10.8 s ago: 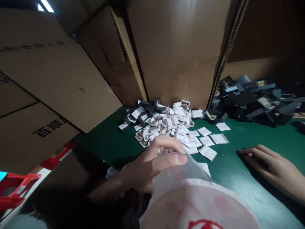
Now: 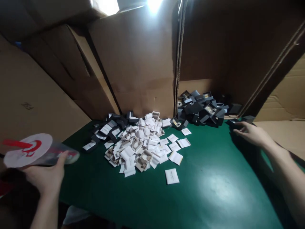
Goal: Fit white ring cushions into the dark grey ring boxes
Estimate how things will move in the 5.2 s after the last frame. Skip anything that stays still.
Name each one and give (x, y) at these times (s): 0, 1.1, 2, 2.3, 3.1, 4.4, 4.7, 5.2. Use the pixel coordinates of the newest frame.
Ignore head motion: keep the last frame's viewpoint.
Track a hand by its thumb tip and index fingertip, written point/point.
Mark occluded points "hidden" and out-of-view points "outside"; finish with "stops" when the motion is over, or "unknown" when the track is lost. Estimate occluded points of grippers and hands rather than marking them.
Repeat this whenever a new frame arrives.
plastic drink cup with printed lid: (41, 153) (83, 144) (83, 144) (83, 144) hidden hidden hidden hidden
dark grey hinged ring box: (178, 123) (178, 123) (179, 121) (190, 126) (206, 137) (203, 139) stops
flat white lid insert: (184, 142) (184, 142) (184, 142) (184, 142) (184, 142) (184, 142) (191, 142) (191, 142)
left hand: (77, 152)/(41, 153) (117, 138)/(106, 124) (189, 137)/(189, 130) (188, 137)/(193, 139) (185, 143)/(189, 137) (183, 143)/(195, 135) (183, 143)/(192, 134) (185, 142)/(190, 132)
right hand: (232, 131)/(233, 128) (228, 134)/(228, 130) (235, 135)/(232, 130) (215, 144)/(209, 136) (217, 148)/(207, 145) (212, 151)/(207, 151) stops

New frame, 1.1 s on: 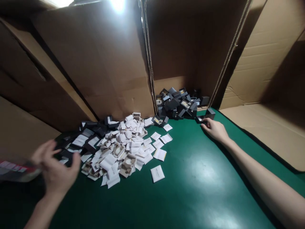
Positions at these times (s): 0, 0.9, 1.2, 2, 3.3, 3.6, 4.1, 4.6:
dark grey hinged ring box: (160, 121) (161, 120) (171, 123) (186, 131) (183, 133) stops
left hand: (92, 150)/(74, 137) (170, 134)/(170, 127) (169, 134)/(174, 135) (167, 140)/(170, 134) (165, 140)/(175, 131) (165, 141)/(173, 130) stops
right hand: (202, 125)/(202, 122) (207, 125)/(205, 121) (192, 137)/(186, 130) (195, 139)/(186, 138) (190, 143)/(186, 144) stops

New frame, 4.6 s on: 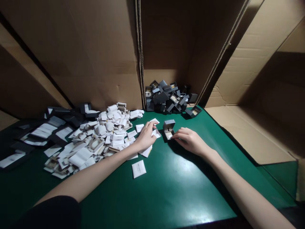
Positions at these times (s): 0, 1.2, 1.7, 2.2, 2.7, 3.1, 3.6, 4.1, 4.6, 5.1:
dark grey hinged ring box: (169, 129) (172, 130) (169, 133) (173, 135) (172, 137) (173, 136) (172, 134) stops
flat white lid insert: (157, 134) (166, 136) (172, 132) (173, 134) (172, 134) (171, 134) stops
left hand: (152, 136)/(159, 124) (165, 133)/(165, 134) (160, 136)/(169, 134) (163, 140)/(173, 138) (163, 140)/(172, 140) (164, 139)/(170, 141) (165, 139)/(170, 138) (162, 136)/(168, 132) (140, 130)/(143, 124) (135, 132)/(140, 122)
right hand: (175, 138)/(172, 140) (172, 139)/(168, 136) (178, 132)/(174, 130) (179, 134)/(172, 136) (180, 135)/(171, 135) (179, 138)/(171, 140) (184, 140)/(171, 138) (183, 140)/(171, 137) (178, 136)/(171, 132) (182, 135)/(174, 131)

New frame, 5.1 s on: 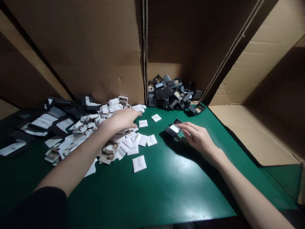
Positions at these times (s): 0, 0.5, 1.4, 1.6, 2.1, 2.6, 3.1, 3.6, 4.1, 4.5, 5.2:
dark grey hinged ring box: (173, 129) (174, 129) (174, 129) (173, 128) (177, 123) (177, 123) (177, 123) (172, 132) (173, 125) stops
white ring cushion: (136, 108) (136, 110) (147, 120) (158, 122) (171, 131) (171, 131) (172, 133) (178, 127) (175, 131) (174, 131) (171, 131)
left hand: (136, 126)/(141, 117) (134, 120)/(134, 110) (146, 123)/(150, 115) (155, 125)/(162, 118) (168, 136)/(175, 125) (167, 135)/(175, 126) (169, 138)/(178, 128) (166, 135)/(172, 130) (166, 137)/(167, 136) stops
right hand: (184, 131)/(176, 127) (187, 130)/(179, 127) (185, 130)/(177, 128) (180, 132)/(175, 129) (179, 135)/(179, 132) (177, 139)/(178, 134) (175, 140)/(176, 134) (183, 132)/(181, 127) (178, 135)/(175, 130) (176, 137)/(175, 128) (173, 135)/(174, 131)

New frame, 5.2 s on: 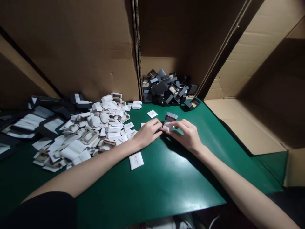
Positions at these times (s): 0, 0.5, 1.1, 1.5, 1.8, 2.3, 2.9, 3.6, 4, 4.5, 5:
left hand: (162, 131)/(162, 132) (160, 131)/(165, 126) (163, 133)/(165, 130) (163, 132)/(162, 133) (164, 132)/(163, 132) (161, 131)/(164, 131) (164, 133)/(167, 133) (166, 135)/(172, 131) stops
right hand: (169, 131)/(170, 127) (171, 132)/(166, 129) (169, 131)/(168, 129) (169, 131)/(169, 133) (170, 130)/(169, 132) (173, 130)/(171, 132) (173, 130)/(171, 132) (172, 127)/(170, 127) (174, 125)/(171, 127) (172, 125)/(171, 126) (179, 126)/(172, 129)

